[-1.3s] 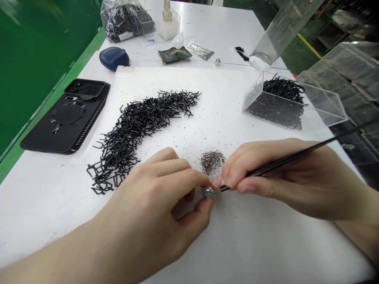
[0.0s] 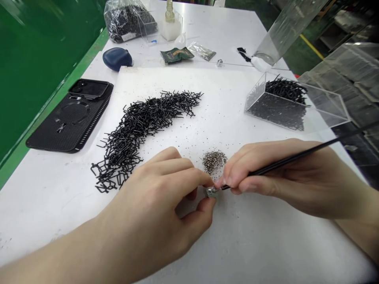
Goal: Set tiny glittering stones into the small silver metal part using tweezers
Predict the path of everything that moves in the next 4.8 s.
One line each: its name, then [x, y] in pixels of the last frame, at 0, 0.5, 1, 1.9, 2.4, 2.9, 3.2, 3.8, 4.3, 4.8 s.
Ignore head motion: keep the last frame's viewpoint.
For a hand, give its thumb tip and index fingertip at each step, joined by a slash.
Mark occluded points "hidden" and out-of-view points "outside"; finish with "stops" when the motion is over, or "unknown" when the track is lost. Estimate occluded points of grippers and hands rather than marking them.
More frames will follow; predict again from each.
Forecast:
black tweezers: [287, 160] [284, 159] [288, 160] [267, 163] [267, 166] stops
small silver metal part: [211, 192] [211, 191] [211, 191] [209, 191] [208, 189] [208, 191] [209, 192] [195, 175] [195, 166] [196, 164]
small bent black piece: hidden hidden hidden hidden hidden [185, 114] [221, 100] [212, 154] [210, 165] [211, 163]
left hand: [205, 190]/[216, 196] [203, 190]/[215, 195] [203, 190]/[213, 196] [200, 191]/[212, 195] [202, 195]/[211, 192] [203, 195]/[208, 197] [202, 196]/[210, 194] [199, 195]/[211, 181] [201, 195]/[204, 154] [202, 180]/[205, 158]
right hand: [228, 192]/[231, 195] [227, 190]/[232, 194] [227, 193]/[232, 196] [269, 148]/[245, 154] [217, 123]/[209, 130] [193, 113]/[183, 117] [214, 108]/[220, 109] [221, 160]/[217, 175] [220, 172]/[235, 158] unknown

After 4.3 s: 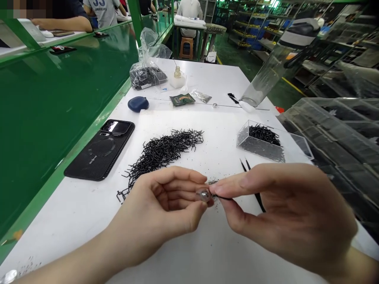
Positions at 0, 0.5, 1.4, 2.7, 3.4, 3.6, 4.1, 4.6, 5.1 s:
black tweezers: [256, 194] [256, 194] [256, 194] [256, 194] [256, 194] [256, 194] [256, 194] [269, 191] [309, 146]
small silver metal part: [204, 195] [205, 194] [209, 201] [212, 204] [208, 192] [209, 202] [213, 223] stops
small bent black piece: [216, 196] [216, 194] [220, 201] [226, 204] [243, 173] [249, 165] [283, 126] hidden hidden
left hand: [209, 219]/[211, 187] [210, 206]/[212, 190] [215, 206]/[213, 190] [223, 214]/[215, 196] [218, 197]/[216, 175] [211, 206]/[227, 205] [203, 222]/[218, 239] unknown
right hand: [223, 200]/[230, 193] [221, 197]/[238, 189] [229, 197]/[236, 208] [228, 201]/[240, 211] [237, 177]/[263, 162] [242, 167]/[264, 156] [287, 127]/[284, 128] [246, 182]/[251, 170] [254, 162]/[237, 164]

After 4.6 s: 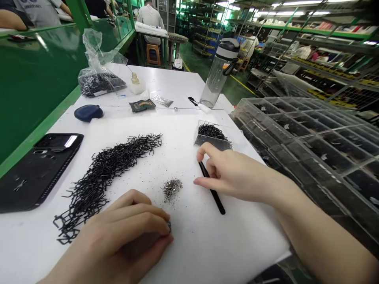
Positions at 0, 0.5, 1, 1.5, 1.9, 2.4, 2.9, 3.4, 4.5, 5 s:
black tweezers: [210, 183] [213, 138] [209, 166] [206, 160] stops
right hand: [199, 178]/[202, 167] [190, 160]/[182, 164] [184, 183]/[175, 182] [181, 182]/[182, 181] [181, 183]/[182, 185] stops

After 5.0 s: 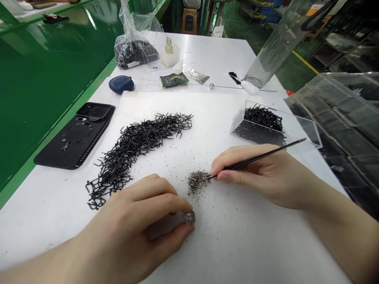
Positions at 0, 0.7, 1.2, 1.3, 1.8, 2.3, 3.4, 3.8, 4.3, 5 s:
black tweezers: [256, 159] [248, 180] [253, 186] [252, 187] [251, 187] [249, 185] [253, 185] [251, 186] [252, 185] [251, 180]
left hand: [177, 213]/[195, 219] [186, 211]/[192, 216] [187, 213]/[195, 217] [188, 213]/[194, 217] [188, 214]/[194, 217] [188, 214]/[194, 216] [187, 215]/[195, 217] stops
right hand: [211, 178]/[211, 179] [205, 210]/[203, 214] [205, 218]/[200, 224] [205, 217]/[200, 223] [205, 215]/[201, 220] [206, 214]/[202, 221] [205, 213]/[202, 219] [205, 216]/[202, 221] [206, 213]/[201, 218] [205, 207]/[202, 209]

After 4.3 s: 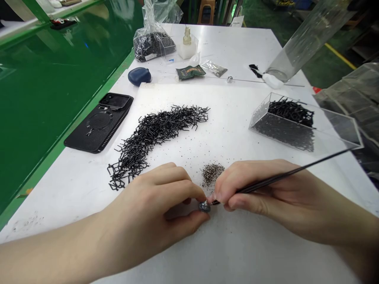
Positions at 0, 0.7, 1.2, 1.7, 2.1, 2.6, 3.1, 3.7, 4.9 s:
black tweezers: [277, 177] [275, 173] [278, 174] [277, 181] [278, 180] [277, 178] [285, 149] [276, 168] [273, 177]
right hand: [222, 203]/[218, 206] [221, 196]/[218, 198] [222, 201]/[221, 203] [221, 209]/[217, 212] [222, 208]/[220, 212] [221, 206]/[219, 211] [227, 182]/[232, 187] [224, 194]/[222, 196] [219, 208]/[217, 208]

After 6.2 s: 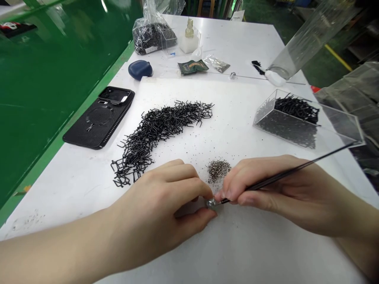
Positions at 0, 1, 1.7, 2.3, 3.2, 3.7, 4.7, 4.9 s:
black tweezers: [283, 174] [283, 175] [284, 174] [341, 155] [273, 182] stops
small silver metal part: [211, 203] [212, 204] [211, 203] [210, 203] [210, 200] [211, 204] [204, 181] [205, 185]
small bent black piece: hidden hidden hidden hidden hidden [213, 120] [230, 188] [230, 193]
left hand: [206, 199]/[211, 204] [206, 201]/[210, 202] [208, 203]/[211, 203] [204, 198]/[210, 204] [202, 201]/[209, 202] [210, 214]/[216, 208] [207, 213]/[229, 169] [214, 208]/[215, 176]
right hand: [229, 203]/[228, 206] [228, 203]/[229, 206] [228, 202]/[229, 206] [255, 160]/[256, 163] [217, 130]/[203, 136] [217, 123]/[211, 129] unknown

